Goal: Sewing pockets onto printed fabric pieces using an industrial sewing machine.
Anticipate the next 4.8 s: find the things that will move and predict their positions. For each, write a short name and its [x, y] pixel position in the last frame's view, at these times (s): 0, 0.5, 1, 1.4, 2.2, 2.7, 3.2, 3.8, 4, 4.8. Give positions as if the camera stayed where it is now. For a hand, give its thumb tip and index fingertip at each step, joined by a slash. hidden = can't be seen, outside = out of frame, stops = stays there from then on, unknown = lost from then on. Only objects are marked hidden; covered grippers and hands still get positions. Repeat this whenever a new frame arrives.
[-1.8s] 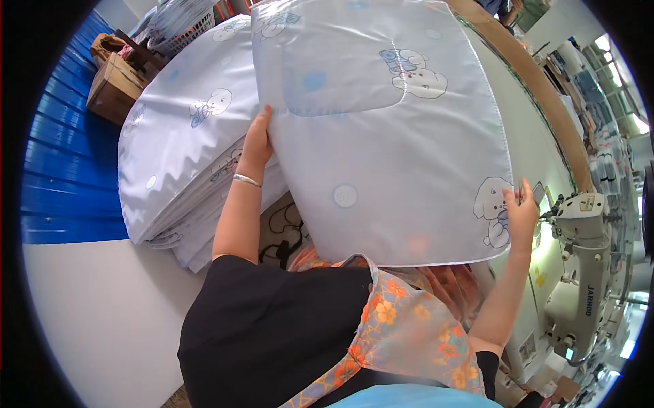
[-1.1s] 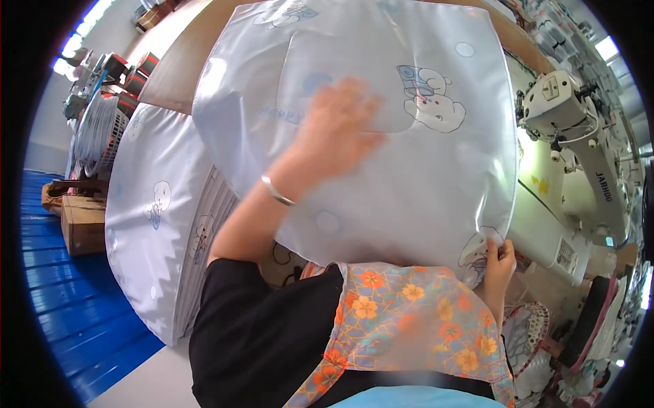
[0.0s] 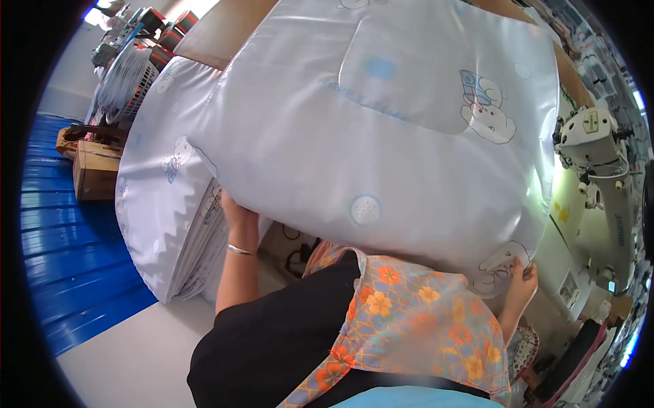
printed white fabric panel with sewn pocket: [393, 131] [383, 90] [391, 87] [401, 90] [392, 93] [403, 91] [399, 71] [409, 45] [376, 35] [343, 45]
small metal thread snips: [528, 271] [535, 223] [532, 228] [523, 231] [537, 233] [542, 224] [539, 223] [534, 228] stops
left hand: [230, 176]/[238, 166] [213, 154]/[200, 153] [319, 112]/[301, 81] [438, 76]/[430, 45] [389, 241]/[395, 241] [345, 223]/[355, 205] [306, 137]/[318, 126] [292, 75]/[290, 65] [244, 63]/[239, 60] [213, 101]/[220, 102]
right hand: [518, 258]/[518, 260] [527, 213]/[530, 228] [526, 220]/[533, 218] [519, 227]/[528, 214] [530, 223]/[533, 215] [537, 211]/[536, 206] [535, 210]/[534, 205] [534, 216]/[532, 209] stops

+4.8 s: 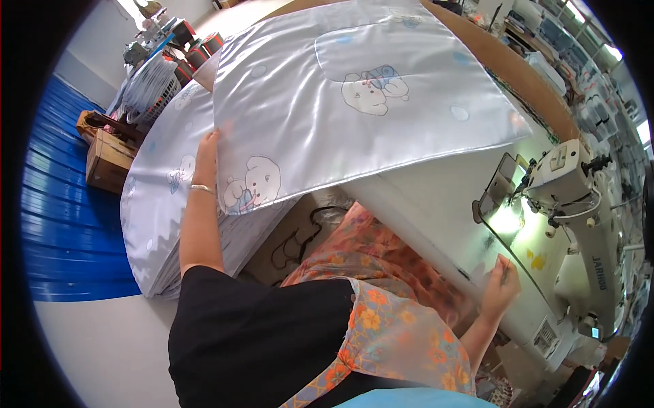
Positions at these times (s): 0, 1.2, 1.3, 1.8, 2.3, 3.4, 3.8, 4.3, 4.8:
printed white fabric panel with sewn pocket: [332, 92] [463, 32] [463, 32] hidden hidden hidden hidden hidden hidden
printed white fabric panel: [163, 178] [163, 178] [163, 178] [163, 178] [174, 182] [168, 162] [356, 188] [430, 234] [468, 251]
small metal thread snips: [504, 275] [500, 276] [501, 278] [509, 273] [514, 273] [509, 270] [465, 269] [447, 253] [512, 324]
left hand: [217, 130]/[224, 131] [448, 100]/[440, 78] [447, 104]/[439, 81] [387, 218]/[397, 194] [237, 161]/[232, 157] [164, 115]/[173, 107] [459, 146]/[469, 132] [479, 200]/[496, 185] [424, 122]/[426, 106]
right hand: [501, 262]/[500, 257] [497, 265]/[499, 259] [497, 264]/[499, 259] [504, 260]/[503, 253] [510, 260]/[511, 252] [505, 257]/[505, 251] [468, 261]/[470, 244] [455, 257]/[456, 239] [506, 313]/[510, 302]

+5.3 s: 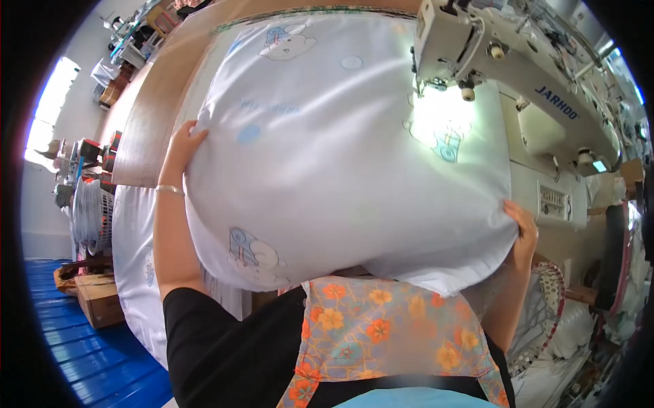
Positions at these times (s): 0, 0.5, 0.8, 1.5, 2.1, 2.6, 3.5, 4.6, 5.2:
printed white fabric panel: [342, 153] [348, 153] [371, 163] [363, 147] [352, 152] [350, 151] [358, 168] [351, 167] [351, 167]
gray-trimmed white pocket piece: hidden hidden hidden hidden hidden hidden hidden [510, 312] [506, 157]
small metal thread snips: hidden hidden hidden hidden hidden hidden [530, 247] hidden [503, 206]
left hand: [205, 130]/[195, 120] [200, 150]/[190, 132] [319, 81]/[331, 53] [394, 56]/[391, 43] [402, 44]/[387, 29] [396, 37]/[380, 32] [405, 166]/[409, 127] [389, 158]/[403, 131] [403, 195]/[410, 162]
right hand: [507, 220]/[505, 208] [509, 232]/[509, 224] [506, 235]/[506, 224] [502, 240]/[503, 230] [510, 237]/[511, 230] [509, 236]/[511, 230] [518, 235]/[515, 228] [487, 299]/[489, 300] [500, 212]/[501, 203]

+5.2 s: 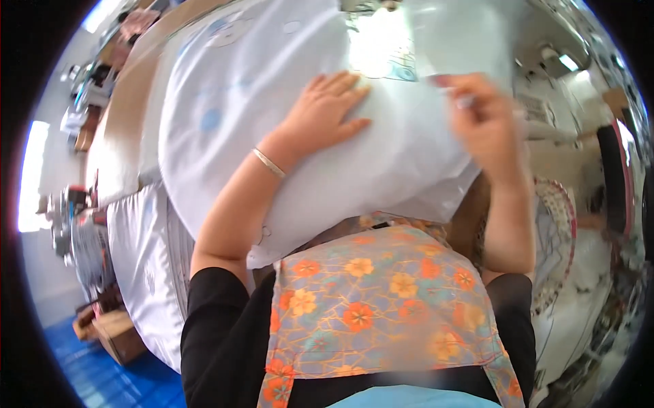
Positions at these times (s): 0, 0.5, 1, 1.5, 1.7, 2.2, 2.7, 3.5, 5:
printed white fabric panel: [312, 128] [312, 128] [312, 128] [312, 128] [312, 128] [312, 128] [323, 135] [322, 138] [311, 121]
gray-trimmed white pocket piece: [450, 51] [303, 108] [326, 140] [318, 152] [309, 155] [292, 88] [297, 91] [299, 90] [290, 61]
small metal thread snips: [465, 101] [353, 147] [414, 72] [404, 81] [393, 79] [366, 32] [367, 53] [378, 63] [374, 98]
left hand: [361, 123]/[360, 91] [329, 40]/[318, 21] [360, 62]/[362, 59] [351, 73]/[356, 66] [347, 83]/[350, 75] [331, 62]/[335, 49] [358, 61]/[354, 47] [355, 57]/[356, 50] [249, 112]/[257, 96]
right hand: [465, 108]/[461, 98] [349, 149]/[351, 145] [388, 62]/[386, 54] [376, 75]/[375, 70] [369, 76]/[369, 75] [359, 39]/[363, 38] [372, 51]/[363, 42] [381, 67]/[369, 56] [379, 89]/[364, 78]

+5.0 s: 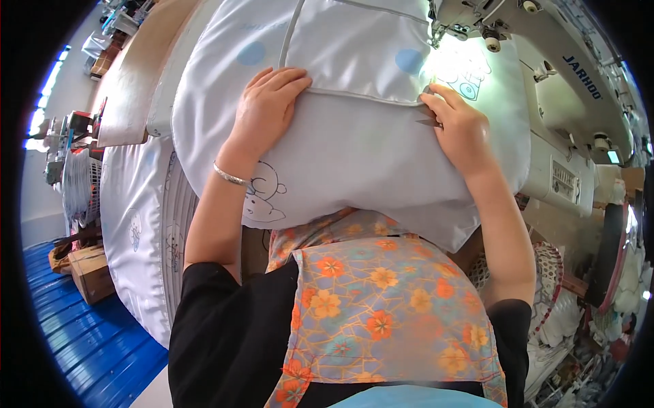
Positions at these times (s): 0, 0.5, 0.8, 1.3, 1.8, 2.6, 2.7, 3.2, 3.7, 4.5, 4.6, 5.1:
printed white fabric panel: [347, 112] [349, 112] [372, 109] [389, 108] [376, 116] [375, 103] [374, 100] [375, 106] [385, 98] [389, 107] [388, 106] [386, 114]
gray-trimmed white pocket piece: [358, 51] [363, 57] [359, 53] [367, 56] [366, 58] [363, 31] [362, 27] [361, 26] [354, 21] [343, 39] [344, 39] [343, 46]
small metal thread snips: [431, 122] [434, 122] [428, 123] [432, 125] [488, 228] [496, 230] [496, 232] [466, 248] [515, 227] [548, 191] [551, 186] [520, 234]
left hand: [293, 92]/[308, 77] [341, 84]/[342, 68] [403, 102]/[414, 75] [420, 104]/[432, 83] [419, 104]/[435, 93] [421, 72]/[430, 67] [419, 67]/[430, 62] [412, 66]/[425, 62] [409, 55]/[422, 53] [415, 61]/[422, 54] [414, 61]/[422, 54] [419, 61]/[425, 56]
right hand: [439, 114]/[429, 98] [441, 121]/[430, 102] [438, 118]/[430, 102] [436, 123]/[429, 106] [475, 217]/[481, 212] [478, 224]/[483, 222] [478, 225]/[482, 225] [474, 229]/[477, 234] [507, 209]/[521, 205] [549, 147]/[561, 137] [539, 176]/[554, 167] [502, 223]/[504, 211]

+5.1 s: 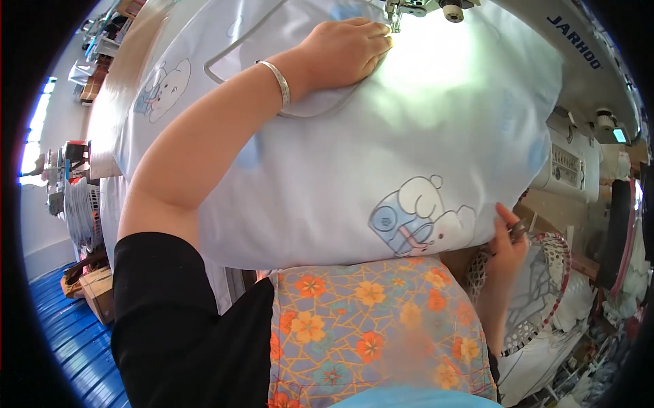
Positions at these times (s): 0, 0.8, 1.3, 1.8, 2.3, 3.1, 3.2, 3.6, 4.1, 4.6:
printed white fabric panel: [342, 117] [350, 115] [349, 107] [352, 100] [352, 107] [353, 94] [355, 93] [357, 84] [352, 94] [347, 106]
gray-trimmed white pocket piece: [294, 49] [310, 49] [314, 45] [317, 39] [317, 42] [320, 21] [320, 20] [316, 11] [304, 21] [299, 21]
small metal thread snips: [517, 231] [554, 166] [537, 224] [516, 226] [457, 250] [491, 234] [494, 233] [538, 183] [517, 195] [444, 210]
left hand: [380, 50]/[387, 43] [392, 62]/[389, 43] [394, 70]/[392, 50] [392, 69]/[392, 52] [390, 72]/[395, 58] [370, 59]/[388, 48] [370, 57]/[388, 47] [369, 45]/[384, 41] [375, 46]/[384, 43] [369, 47]/[375, 43]
right hand: [496, 219]/[498, 205] [538, 159]/[536, 150] [522, 207]/[540, 194] [505, 215]/[509, 208] [462, 234]/[461, 235] [478, 214]/[485, 211] [481, 211]/[489, 208] [524, 166]/[543, 160] [499, 173]/[513, 162] [422, 198]/[418, 188]

